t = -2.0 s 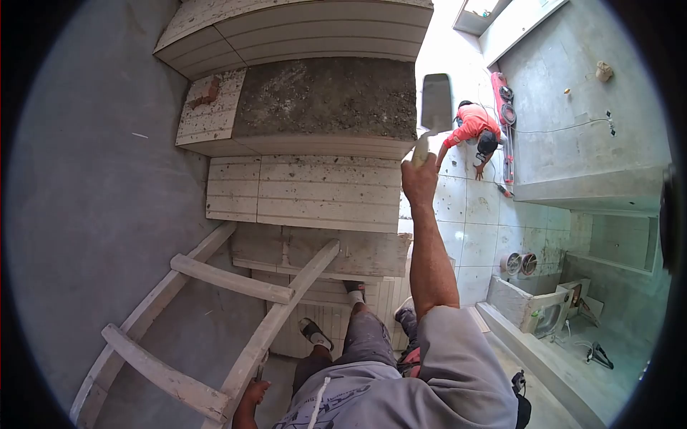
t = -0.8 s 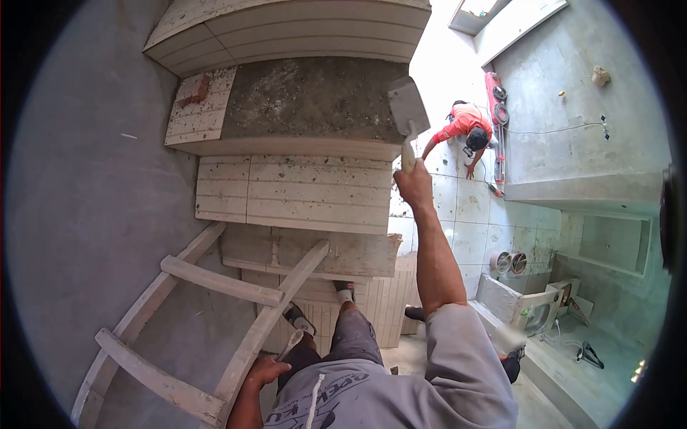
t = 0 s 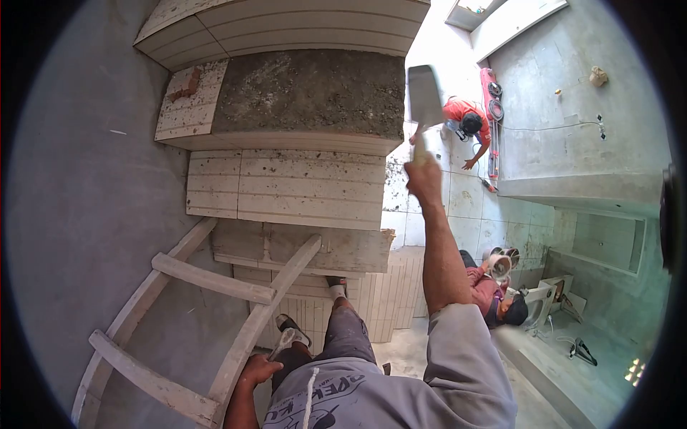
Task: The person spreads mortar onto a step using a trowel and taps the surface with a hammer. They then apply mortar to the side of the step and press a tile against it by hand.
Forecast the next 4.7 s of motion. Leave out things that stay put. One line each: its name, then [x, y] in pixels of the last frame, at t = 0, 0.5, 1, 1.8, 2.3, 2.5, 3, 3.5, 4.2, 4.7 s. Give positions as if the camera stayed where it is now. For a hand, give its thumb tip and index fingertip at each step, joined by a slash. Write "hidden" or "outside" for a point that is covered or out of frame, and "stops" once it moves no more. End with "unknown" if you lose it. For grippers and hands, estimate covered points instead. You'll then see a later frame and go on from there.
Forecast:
metal trowel with pale handle: [424, 114] [439, 114] [408, 119] [396, 120] [400, 120] [435, 122] [411, 121] [416, 126] [437, 133] [408, 126]
hammer with dark handle: [277, 350] [275, 349] [281, 339] [277, 189] [284, 154] [282, 154] [287, 146] stops
left hand: [281, 369]/[271, 367] [280, 368]/[268, 367] [288, 355]/[281, 359] [278, 164]/[280, 169] [281, 132]/[283, 139] [277, 131]/[280, 138] [285, 128]/[287, 132] stops
right hand: [404, 169]/[410, 165] [412, 164]/[416, 164] [398, 173]/[406, 170] [392, 172]/[398, 170] [391, 175]/[401, 171] [402, 170]/[412, 170] [392, 174]/[402, 173] [393, 174]/[399, 177] [404, 172]/[407, 175] [386, 171]/[391, 174]

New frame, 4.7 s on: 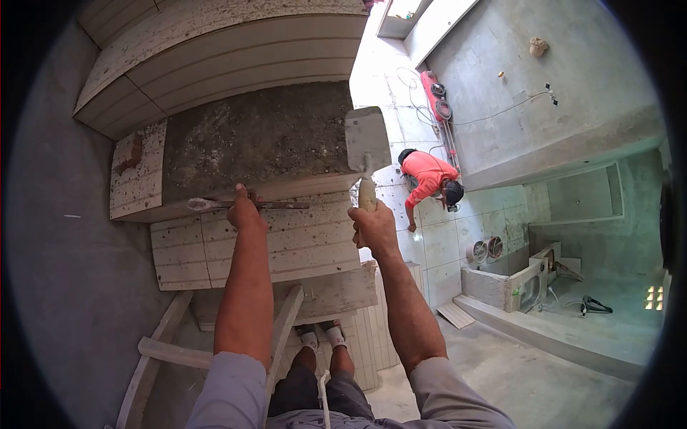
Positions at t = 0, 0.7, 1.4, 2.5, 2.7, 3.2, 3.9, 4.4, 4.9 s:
metal trowel with pale handle: [367, 156] [399, 150] [370, 156] [391, 150] [361, 151] [354, 157] [343, 162] [362, 160] [364, 157]
right hand: [355, 211]/[360, 212] [369, 201]/[373, 204] [353, 211]/[361, 213] [357, 205]/[363, 209] [349, 212]/[355, 212] [343, 217]/[351, 214] [332, 218]/[340, 218] [341, 213]/[348, 216] [346, 209]/[352, 213]

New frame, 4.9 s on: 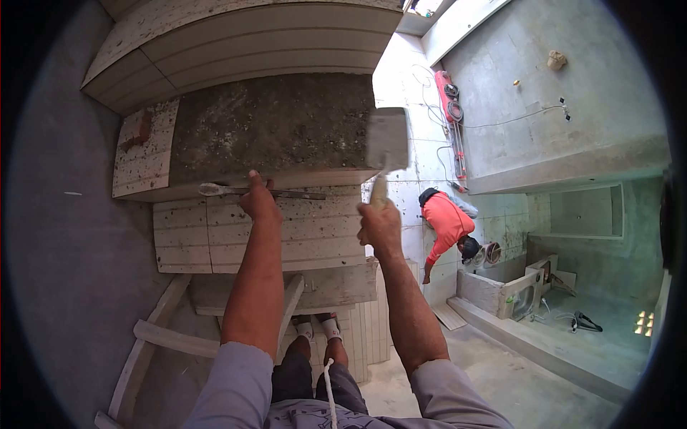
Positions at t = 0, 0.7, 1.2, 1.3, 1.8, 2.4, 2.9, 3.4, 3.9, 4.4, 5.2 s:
metal trowel with pale handle: [385, 156] [384, 156] [382, 151] [406, 155] [380, 148] [397, 147] [381, 150] [405, 149] [413, 146] [373, 146] [377, 148]
right hand: [362, 206]/[367, 210] [356, 208]/[364, 212] [356, 206]/[362, 208] [369, 203]/[375, 206] [360, 208]/[373, 208] [367, 206]/[377, 208] [368, 208]/[379, 210] [371, 204]/[377, 206] [378, 199]/[383, 203] [364, 204]/[372, 207] [365, 205]/[375, 205]

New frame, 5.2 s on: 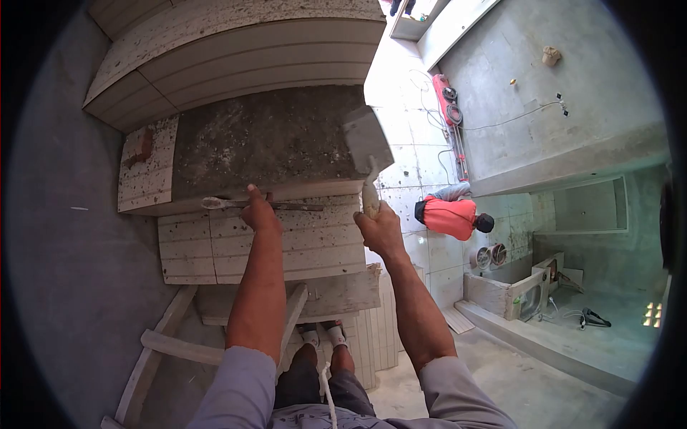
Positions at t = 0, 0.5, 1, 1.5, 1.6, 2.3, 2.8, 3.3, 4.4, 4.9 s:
metal trowel with pale handle: [369, 158] [397, 150] [395, 143] [363, 154] [405, 138] [389, 144] [350, 119] [310, 123] [219, 146] [255, 117]
right hand: [359, 214]/[370, 214] [369, 207]/[378, 208] [369, 204]/[376, 208] [359, 212]/[370, 214] [370, 199]/[381, 202] [363, 181]/[369, 188] [325, 143]/[329, 152] [286, 154]/[294, 158] [262, 148]/[283, 125] [283, 123]/[309, 112]

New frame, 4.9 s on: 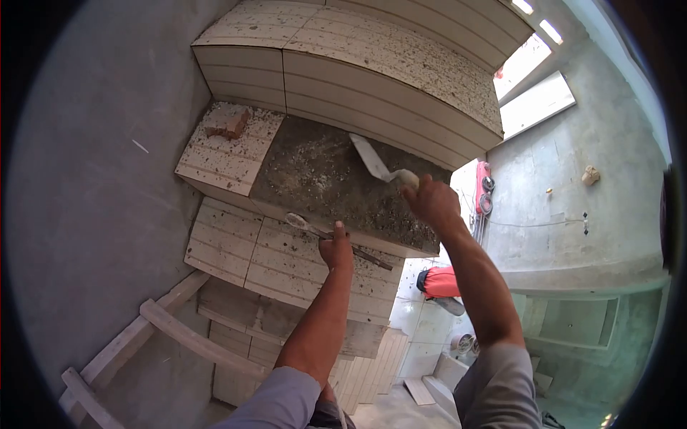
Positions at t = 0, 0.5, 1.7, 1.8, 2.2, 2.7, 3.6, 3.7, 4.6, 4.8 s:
metal trowel with pale handle: [379, 168] [343, 178] [333, 177] [376, 172] [376, 172] [382, 173] [354, 171] [342, 170] [420, 193] [434, 195]
right hand: [404, 189]/[424, 187] [380, 202]/[403, 197] [375, 203]/[399, 200] [392, 199]/[414, 197] [387, 199]/[410, 199] [395, 193]/[419, 196] [378, 202]/[403, 205] [373, 201]/[397, 202] [433, 223]/[449, 229] [443, 222]/[460, 232]

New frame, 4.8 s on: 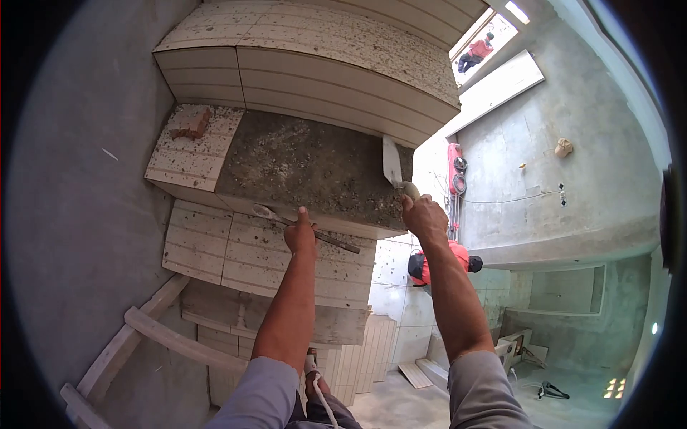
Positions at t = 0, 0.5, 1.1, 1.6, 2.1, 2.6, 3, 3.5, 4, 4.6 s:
metal trowel with pale handle: [394, 172] [403, 256] [398, 348] [428, 357] [442, 323] [314, 179] [327, 151] [305, 148] [281, 150] [328, 152]
hammer with dark handle: [305, 228] [295, 247] [283, 305] [293, 316] [337, 311] [198, 244] [173, 223] [168, 237] [170, 256] [178, 239]
left hand: [304, 205]/[308, 220] [294, 222]/[301, 234] [278, 284]/[285, 286] [277, 290]/[287, 290] [313, 238]/[323, 280] [167, 215]/[175, 232] [133, 191]/[144, 196] [126, 199]/[136, 202] [124, 225]/[135, 227] [132, 194]/[141, 196]
right hand: [406, 196]/[425, 205] [413, 290]/[424, 294] [407, 382]/[415, 383] [431, 394]/[438, 394] [459, 364]/[476, 357] [359, 210]/[380, 197] [356, 164]/[375, 159] [342, 169]/[364, 163] [321, 171]/[346, 162] [353, 168]/[375, 164]

